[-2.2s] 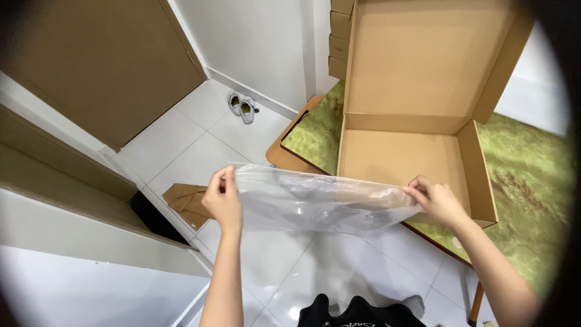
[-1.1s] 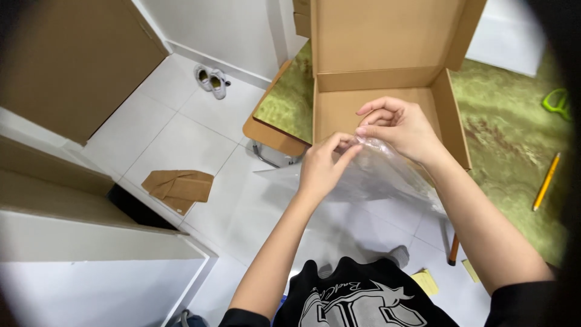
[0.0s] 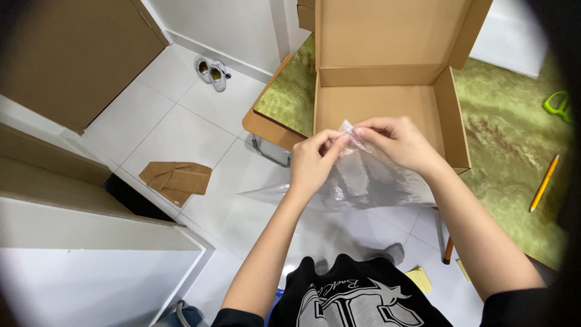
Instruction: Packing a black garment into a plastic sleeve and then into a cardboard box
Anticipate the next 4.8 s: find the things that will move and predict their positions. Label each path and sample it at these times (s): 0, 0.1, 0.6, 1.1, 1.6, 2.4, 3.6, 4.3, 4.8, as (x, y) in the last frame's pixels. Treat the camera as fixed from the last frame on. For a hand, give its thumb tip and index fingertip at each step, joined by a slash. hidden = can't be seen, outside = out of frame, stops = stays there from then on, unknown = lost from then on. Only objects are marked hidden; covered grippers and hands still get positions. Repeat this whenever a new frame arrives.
clear plastic sleeve: (359, 177) (353, 180) (332, 169) (368, 163) (400, 170) (355, 175) (410, 121) (408, 135) (369, 155)
left hand: (347, 139)/(346, 138) (337, 133)/(337, 133) (310, 103)/(313, 105) (285, 98)/(295, 109) (331, 166)/(338, 169) (305, 125)/(310, 117) (323, 109)/(319, 77) (334, 144)/(341, 127) (311, 149)/(318, 145)
right hand: (356, 133)/(348, 131) (364, 141)/(357, 142) (414, 171)/(411, 165) (451, 126)/(452, 129) (482, 121)/(483, 116) (415, 186)/(405, 183) (523, 121)/(535, 88) (497, 123)/(506, 111) (429, 194)/(425, 169)

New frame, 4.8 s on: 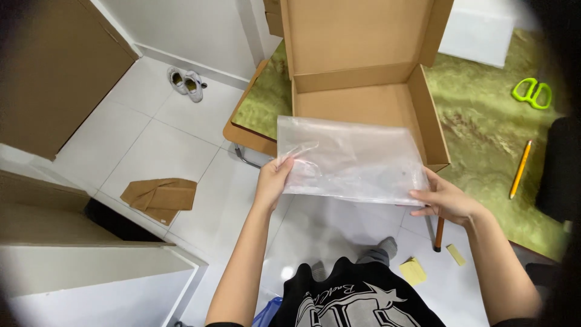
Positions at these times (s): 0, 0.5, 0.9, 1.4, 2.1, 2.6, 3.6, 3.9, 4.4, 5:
clear plastic sleeve: (350, 162) (345, 163) (342, 169) (424, 116) outside (497, 7) outside stops
cardboard box with hinged lid: (359, 84) (359, 84) (359, 84) (359, 84) (359, 84) (359, 84) (370, 70) (362, 73) (366, 97) (362, 120)
left hand: (292, 160)/(298, 155) (254, 187)/(278, 179) (315, 183)/(319, 185) (409, 140)/(412, 151) outside/(533, 25) outside (323, 141)/(313, 123) (300, 163)/(291, 150) (286, 153)/(289, 147) (293, 152)/(292, 146)
right hand: (412, 194)/(406, 168) (398, 193)/(404, 198) (370, 221)/(376, 219) (475, 174)/(485, 165) (549, 93)/(543, 89) (474, 42)/(469, 46) outside outside (502, 39)/(484, 4) (444, 157)/(439, 156)

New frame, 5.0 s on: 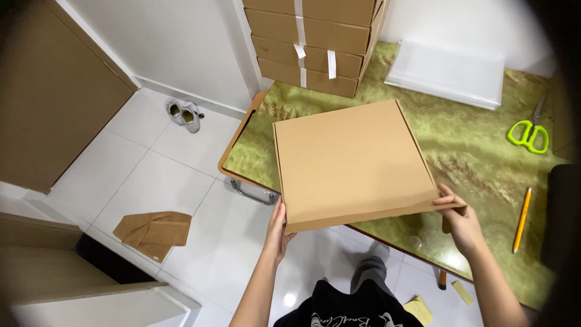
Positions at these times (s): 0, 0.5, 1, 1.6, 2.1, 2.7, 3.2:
cardboard box with hinged lid: (354, 165) (356, 150) (382, 143) (382, 138) (382, 137) (384, 143) (376, 146)
left hand: (282, 204)/(282, 194) (285, 195)/(277, 176) (243, 157)/(256, 143) (248, 158)/(263, 139) (244, 147)/(261, 130) (247, 138)/(268, 119) (276, 155)/(262, 128)
right hand: (440, 207)/(435, 206) (445, 189)/(446, 162) (486, 153)/(497, 130) (543, 143)/(502, 123) (554, 140)/(504, 114) (541, 122)/(505, 112) (483, 146)/(501, 126)

